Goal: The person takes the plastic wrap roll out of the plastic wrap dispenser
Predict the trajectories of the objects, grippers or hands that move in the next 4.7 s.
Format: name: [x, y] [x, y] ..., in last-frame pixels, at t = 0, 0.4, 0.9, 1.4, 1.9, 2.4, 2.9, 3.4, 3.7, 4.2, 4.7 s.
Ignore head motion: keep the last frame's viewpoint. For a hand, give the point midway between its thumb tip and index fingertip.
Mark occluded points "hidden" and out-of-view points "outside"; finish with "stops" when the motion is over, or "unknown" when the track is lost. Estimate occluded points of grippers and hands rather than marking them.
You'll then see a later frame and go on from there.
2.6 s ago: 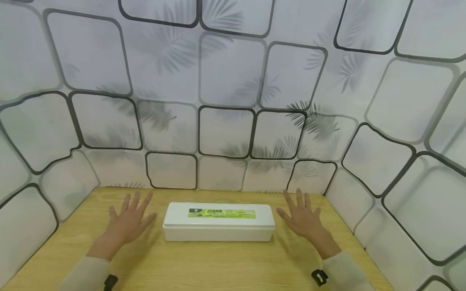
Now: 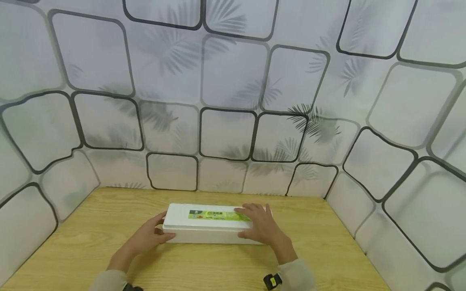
white dispenser lid with green label: [219, 216] [218, 216] [219, 216] [219, 216] [221, 212] [233, 210] [242, 206] [250, 203] [255, 203] [264, 203] [270, 205]
right hand: [236, 222] [236, 222] [235, 224] [235, 224] [238, 221] [247, 218] [256, 214] [264, 212] [269, 212] [277, 211] [283, 212]

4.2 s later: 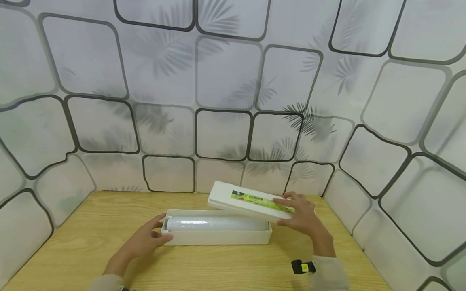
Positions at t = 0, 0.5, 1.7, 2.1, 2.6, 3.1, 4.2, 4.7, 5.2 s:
white dispenser lid with green label: [261, 203] [267, 205] [285, 208] [292, 208] [301, 209] [305, 211] [300, 219] stops
right hand: [274, 210] [281, 211] [297, 218] [305, 218] [313, 219] [315, 221] [312, 226] stops

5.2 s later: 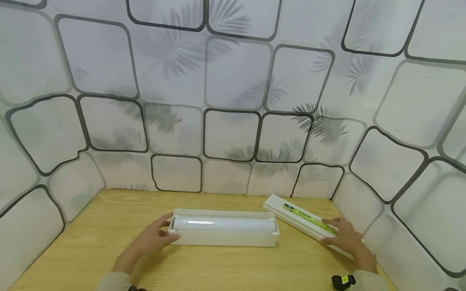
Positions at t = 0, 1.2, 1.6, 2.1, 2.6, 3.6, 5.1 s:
right hand: [321, 229] [318, 230] [320, 228] [320, 226] [315, 223] [268, 217] [246, 224]

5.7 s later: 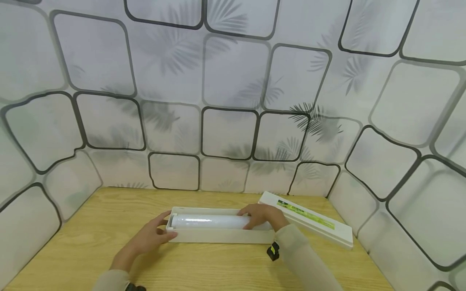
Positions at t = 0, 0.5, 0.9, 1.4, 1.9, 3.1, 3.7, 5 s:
plastic wrap roll: [221, 222] [221, 222] [219, 221] [212, 221] [208, 220] [207, 219] [209, 216] [250, 211]
white dispenser box base: [221, 228] [220, 228] [219, 228] [213, 227] [208, 226] stops
left hand: [175, 222] [175, 222] [174, 222] [168, 222] [162, 221] stops
right hand: [239, 222] [237, 223] [235, 222] [229, 220] [225, 219] [224, 217] [227, 213] [270, 214]

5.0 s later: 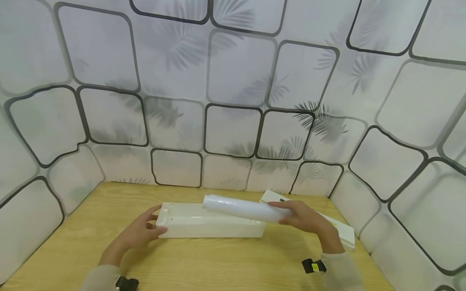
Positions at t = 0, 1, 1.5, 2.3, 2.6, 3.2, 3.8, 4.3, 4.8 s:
plastic wrap roll: [252, 210] [287, 219] [303, 224] [300, 235] [297, 238] [289, 241] [286, 243] stops
right hand: [273, 213] [307, 223] [324, 228] [322, 235] [319, 237] [310, 239] [306, 240] stops

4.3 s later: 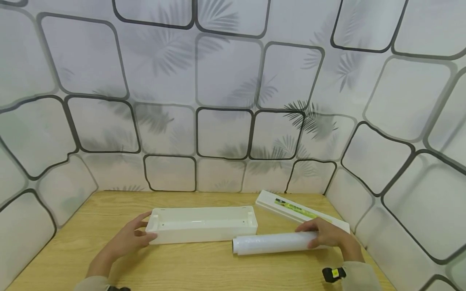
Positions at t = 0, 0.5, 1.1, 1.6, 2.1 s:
right hand: [301, 239] [301, 239] [299, 234] [296, 227] [289, 224]

